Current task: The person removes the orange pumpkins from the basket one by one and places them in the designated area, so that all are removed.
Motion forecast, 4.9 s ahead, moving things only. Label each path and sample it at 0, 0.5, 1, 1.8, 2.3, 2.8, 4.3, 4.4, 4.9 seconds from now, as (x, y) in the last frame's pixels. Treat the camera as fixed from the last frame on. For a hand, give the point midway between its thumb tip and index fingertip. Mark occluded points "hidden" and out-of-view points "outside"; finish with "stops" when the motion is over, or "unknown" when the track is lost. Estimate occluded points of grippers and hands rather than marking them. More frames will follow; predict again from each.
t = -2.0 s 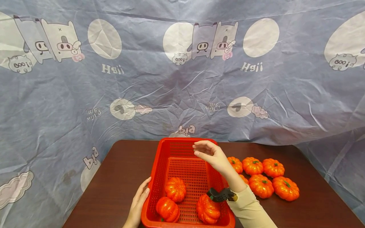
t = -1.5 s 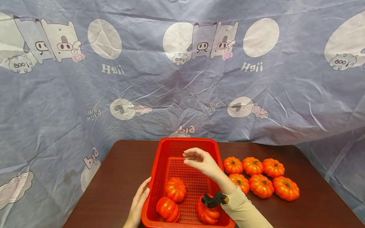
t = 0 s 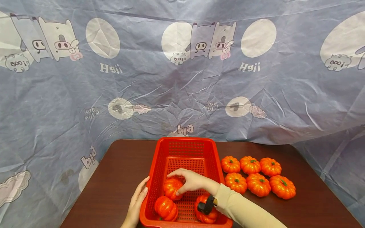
orange pumpkin: (173, 189) (172, 189) (173, 183) (174, 167) (184, 158) (201, 153) (245, 172) (247, 176) (248, 191)
right hand: (176, 186) (175, 189) (175, 182) (179, 164) (190, 154) (208, 151) (253, 168) (256, 172) (259, 192)

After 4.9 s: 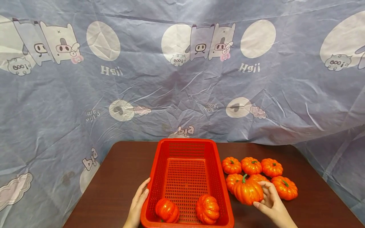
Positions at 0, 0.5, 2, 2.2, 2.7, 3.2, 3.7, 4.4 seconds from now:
orange pumpkin: (249, 192) (245, 204) (242, 210) stops
right hand: (260, 193) (255, 204) (254, 198) (252, 190) (240, 183) (224, 191) (215, 203) (215, 211)

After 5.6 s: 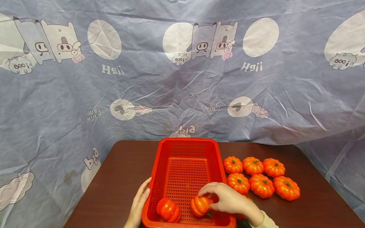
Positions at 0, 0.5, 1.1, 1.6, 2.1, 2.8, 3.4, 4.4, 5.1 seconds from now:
orange pumpkin: (201, 206) (199, 206) (204, 187) (226, 183) (255, 191) (264, 202) (272, 210) stops
right hand: (208, 203) (204, 206) (214, 182) (238, 177) (269, 185) unknown

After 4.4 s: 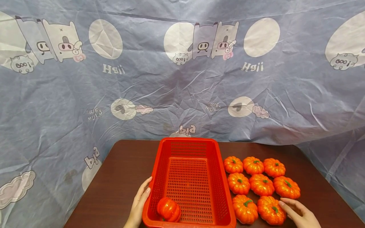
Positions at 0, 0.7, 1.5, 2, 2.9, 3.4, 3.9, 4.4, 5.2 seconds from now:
orange pumpkin: (169, 210) (169, 210) (169, 210) (169, 210) (169, 210) (169, 209) (169, 199) (181, 189) (213, 170)
right hand: (283, 201) (253, 172) (198, 163) (175, 177) (170, 199) (173, 208) (174, 197) (186, 188) (223, 169)

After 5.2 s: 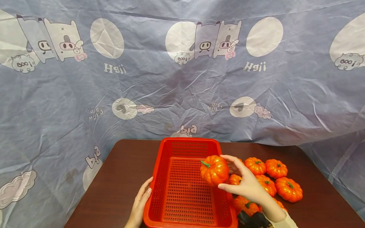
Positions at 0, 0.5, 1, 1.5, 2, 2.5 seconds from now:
orange pumpkin: (214, 171) (240, 171) (266, 180) (285, 185) hidden hidden
right hand: (224, 170) (251, 170) (277, 178) (297, 188) unknown

